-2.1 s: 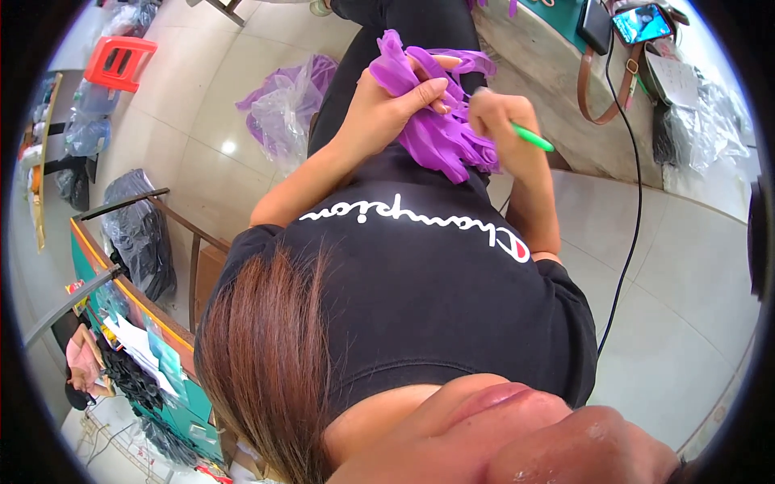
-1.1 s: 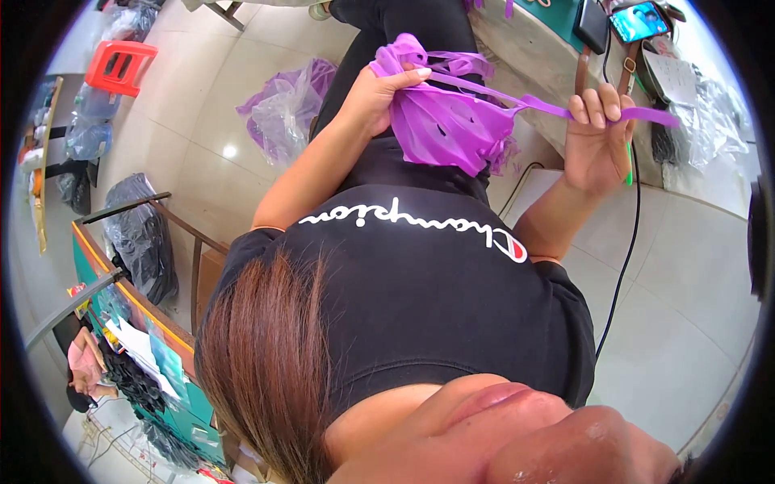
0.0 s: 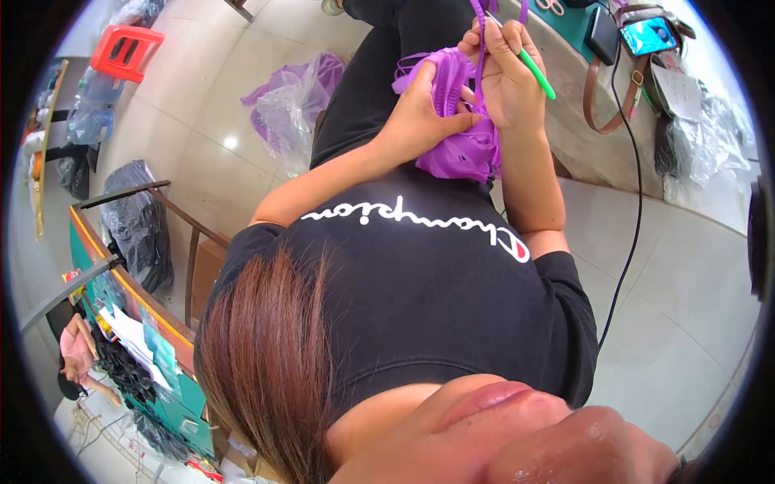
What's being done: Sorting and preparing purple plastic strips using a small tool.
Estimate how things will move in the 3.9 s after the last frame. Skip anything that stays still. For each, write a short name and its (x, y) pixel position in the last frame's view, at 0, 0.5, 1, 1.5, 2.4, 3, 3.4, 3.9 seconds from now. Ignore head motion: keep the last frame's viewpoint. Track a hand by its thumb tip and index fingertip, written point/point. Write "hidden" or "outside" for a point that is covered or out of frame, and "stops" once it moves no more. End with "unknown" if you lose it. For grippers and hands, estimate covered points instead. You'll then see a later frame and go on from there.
bunch of purple plastic strips: (458, 119) (465, 111) (457, 96) (448, 88) (434, 91) (461, 116) (432, 94) (432, 94)
small green-handled pick tool: (526, 58) (648, 129) (718, 267) (556, 106) (526, 116) (618, 57) (496, 146) (491, 139)
left hand: (478, 122)/(461, 71) (459, 94)/(449, 57) (389, 47)/(381, 44) (426, 58)/(404, 3) (444, 72)/(445, 54) (452, 132)/(473, 118) (442, 65)/(443, 62) (445, 68)/(445, 67)
right hand: (493, 28)/(510, 47) (646, 74)/(646, 77) (748, 239)/(747, 238) (531, 67)/(529, 77) (553, 88)/(492, 114) (618, 29)/(592, 55) (462, 122)/(473, 122) (450, 113)/(469, 116)

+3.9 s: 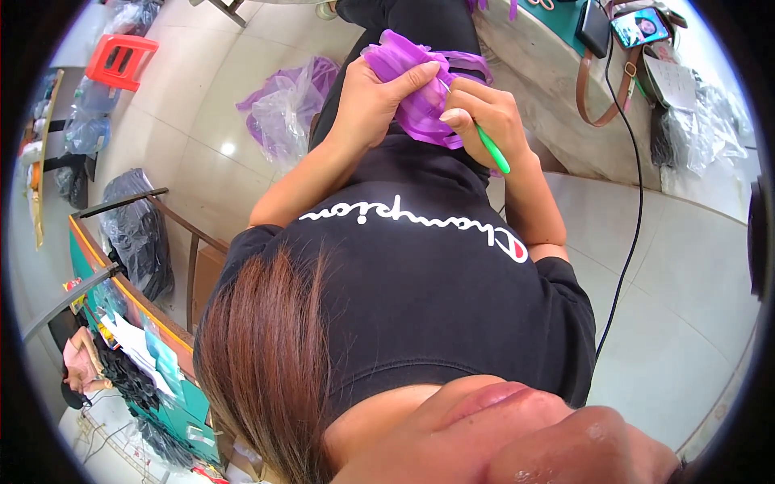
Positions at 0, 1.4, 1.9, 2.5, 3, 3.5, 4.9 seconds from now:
bunch of purple plastic strips: (421, 92) (442, 100) (446, 98) (448, 97) (432, 98) (430, 97) (458, 121)
small green-handled pick tool: (482, 134) (507, 91) (664, 186) (607, 119) (522, 120) (518, 121) (606, 78)
left hand: (433, 66)/(433, 65) (442, 84)/(437, 57) (416, 61)/(413, 45) (418, 46)/(438, 39) (442, 78)/(437, 57) (441, 74)/(433, 48) (442, 160)/(460, 146)
right hand: (439, 110)/(459, 113) (450, 88)/(493, 87) (659, 143)/(659, 138) (587, 62)/(586, 87) (538, 83)/(501, 121) (529, 82)/(495, 122) (614, 42)/(585, 64)

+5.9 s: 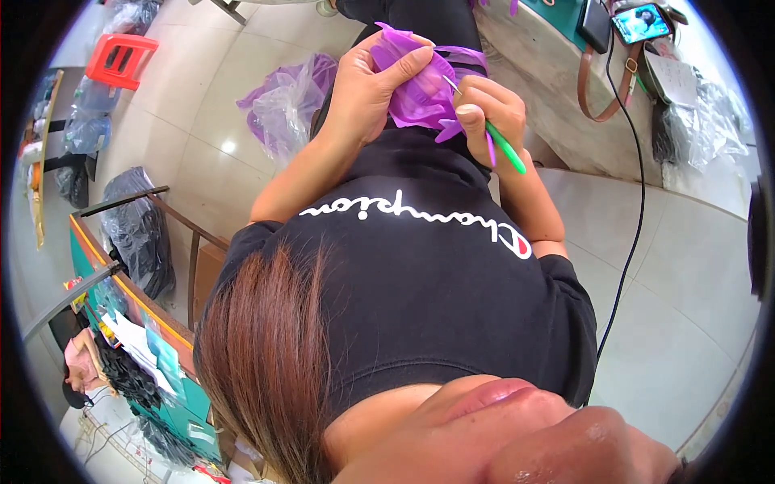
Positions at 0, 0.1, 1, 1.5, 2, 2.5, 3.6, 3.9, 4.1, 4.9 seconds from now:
bunch of purple plastic strips: (419, 87) (419, 87) (423, 97) (433, 94) (430, 94) (427, 90) (458, 93) (466, 82) (459, 78) (447, 90)
small green-handled pick tool: (494, 133) (493, 136) (489, 121) (509, 124) (502, 134) (483, 130) (557, 103) (637, 127) (602, 97) (569, 112)
left hand: (425, 51)/(424, 45) (425, 51)/(424, 46) (425, 60)/(423, 56) (455, 83)/(453, 79) (440, 66)/(443, 70) (441, 68)/(441, 69) (434, 82)/(434, 70) (424, 64)/(435, 63) (416, 46)/(444, 54) (441, 83)/(449, 58)
right hand: (459, 111)/(470, 115) (457, 114)/(469, 116) (447, 91)/(444, 104) (481, 82)/(480, 110) (470, 100)/(473, 114) (451, 92)/(459, 105) (552, 75)/(526, 83) (649, 96)/(623, 109) (613, 59)/(575, 74) (574, 75)/(540, 104)

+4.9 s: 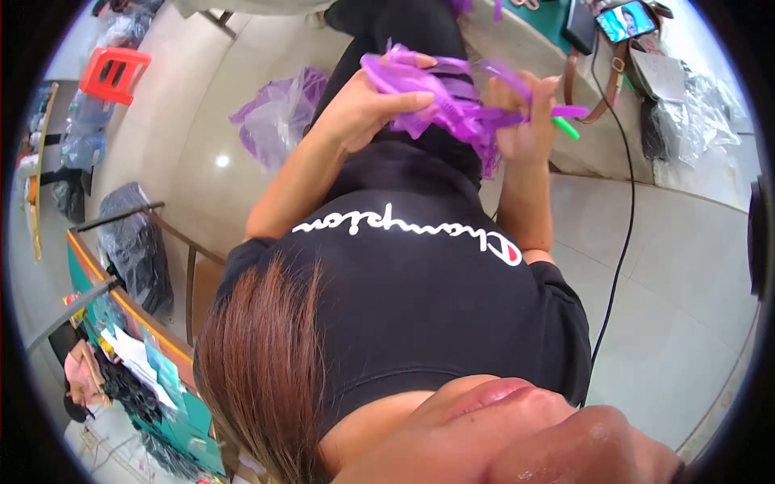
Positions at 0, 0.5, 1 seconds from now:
small green-handled pick tool: (551, 116) (506, 125) (515, 117)
right hand: (554, 79)/(522, 111) (483, 91)/(472, 124) (511, 80)/(491, 121)

